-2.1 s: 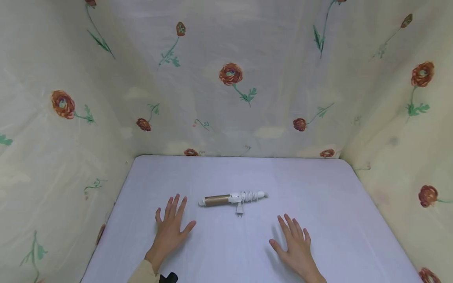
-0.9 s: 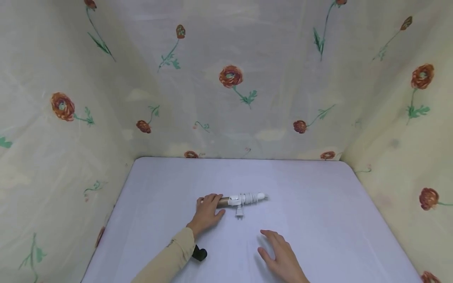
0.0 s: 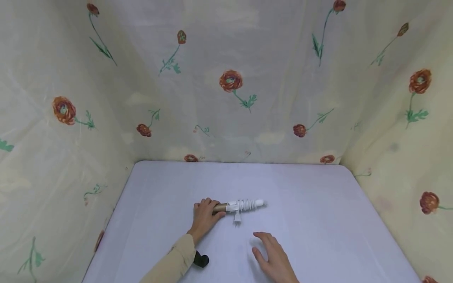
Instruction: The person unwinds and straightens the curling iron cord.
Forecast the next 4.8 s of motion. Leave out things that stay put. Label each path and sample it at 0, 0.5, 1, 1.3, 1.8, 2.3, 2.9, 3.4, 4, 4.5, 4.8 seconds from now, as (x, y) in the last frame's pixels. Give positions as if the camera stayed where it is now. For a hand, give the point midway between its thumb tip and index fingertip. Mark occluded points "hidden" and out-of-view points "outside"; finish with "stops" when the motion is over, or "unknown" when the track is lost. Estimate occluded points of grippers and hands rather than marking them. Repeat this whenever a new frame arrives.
white and gold curling iron with cord: (230, 207) (229, 197) (232, 205) (231, 205) (232, 202) (229, 203) (229, 204) (227, 208) (227, 213) (226, 217) (226, 217)
left hand: (232, 203) (230, 196) (232, 203) (233, 202) (234, 200) (230, 200) (230, 201) (228, 204) (228, 208) (228, 211) (228, 212)
right hand: (260, 234) (258, 218) (245, 212) (248, 213) (253, 209) (252, 203) (255, 194) (256, 191) (261, 194) (259, 200) (259, 202)

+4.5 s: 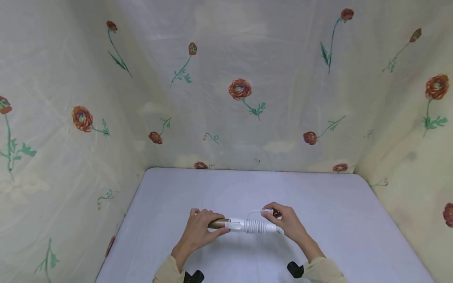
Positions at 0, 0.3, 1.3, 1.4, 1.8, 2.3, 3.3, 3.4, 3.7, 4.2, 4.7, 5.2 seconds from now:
white and gold curling iron with cord: (235, 225) (235, 225) (234, 216) (234, 215) (232, 211) (232, 211) (233, 213) stops
left hand: (237, 218) (236, 219) (236, 211) (236, 211) (234, 208) (235, 208) (235, 209) stops
right hand: (268, 207) (268, 210) (257, 221) (256, 223) (254, 227) (251, 226) (249, 236) (250, 236) (249, 238) (250, 242) (251, 241) (253, 236)

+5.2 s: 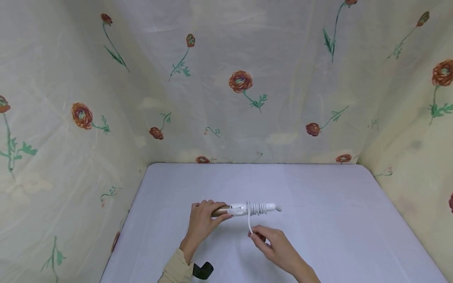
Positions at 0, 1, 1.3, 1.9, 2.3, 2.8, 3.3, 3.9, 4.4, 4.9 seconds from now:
white and gold curling iron with cord: (236, 209) (236, 214) (236, 214) (235, 219) (235, 222) (235, 224) (235, 225) (238, 225) (236, 218) (234, 216)
left hand: (237, 206) (238, 210) (237, 210) (237, 214) (237, 216) (236, 217) (236, 218) (239, 218) (237, 214) (236, 212)
right hand: (256, 230) (262, 218) (262, 215) (265, 210) (267, 206) (269, 205) (272, 209) (272, 225) (267, 223) (262, 226)

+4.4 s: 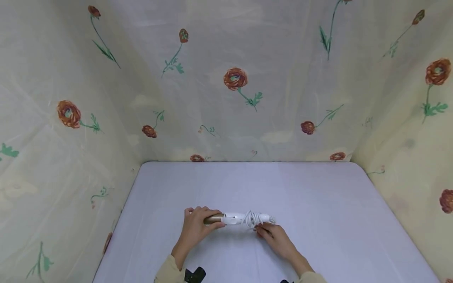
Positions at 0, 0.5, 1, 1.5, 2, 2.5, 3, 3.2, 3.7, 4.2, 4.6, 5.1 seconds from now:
white and gold curling iron with cord: (231, 218) (229, 215) (230, 215) (231, 214) (230, 215) (231, 216) (231, 218) (230, 218) (231, 220) (232, 224) (232, 226) (233, 229)
right hand: (262, 221) (257, 225) (259, 224) (260, 225) (260, 225) (261, 222) (262, 216) (263, 214) (264, 212) (268, 206) (267, 205) (267, 210)

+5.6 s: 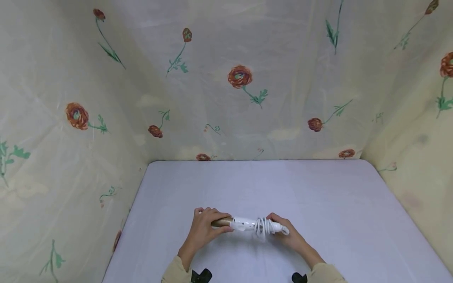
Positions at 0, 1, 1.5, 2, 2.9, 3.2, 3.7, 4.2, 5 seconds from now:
white and gold curling iron with cord: (239, 224) (237, 216) (236, 215) (236, 215) (237, 216) (237, 217) (237, 218) (237, 219) (237, 224)
right hand: (272, 221) (267, 226) (268, 223) (266, 229) (266, 232) (266, 232) (268, 229) (272, 224) (274, 211)

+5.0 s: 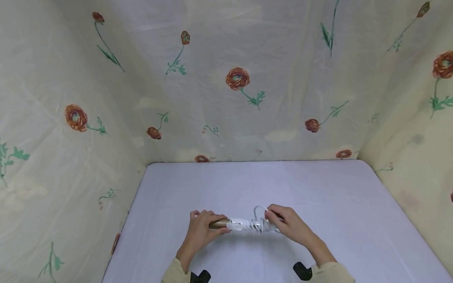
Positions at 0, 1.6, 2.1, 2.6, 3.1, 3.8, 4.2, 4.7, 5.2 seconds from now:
white and gold curling iron with cord: (236, 224) (233, 222) (233, 220) stops
right hand: (273, 211) (263, 221) (256, 228) (254, 234) (253, 233) (253, 243) (255, 244) (252, 243) (255, 237)

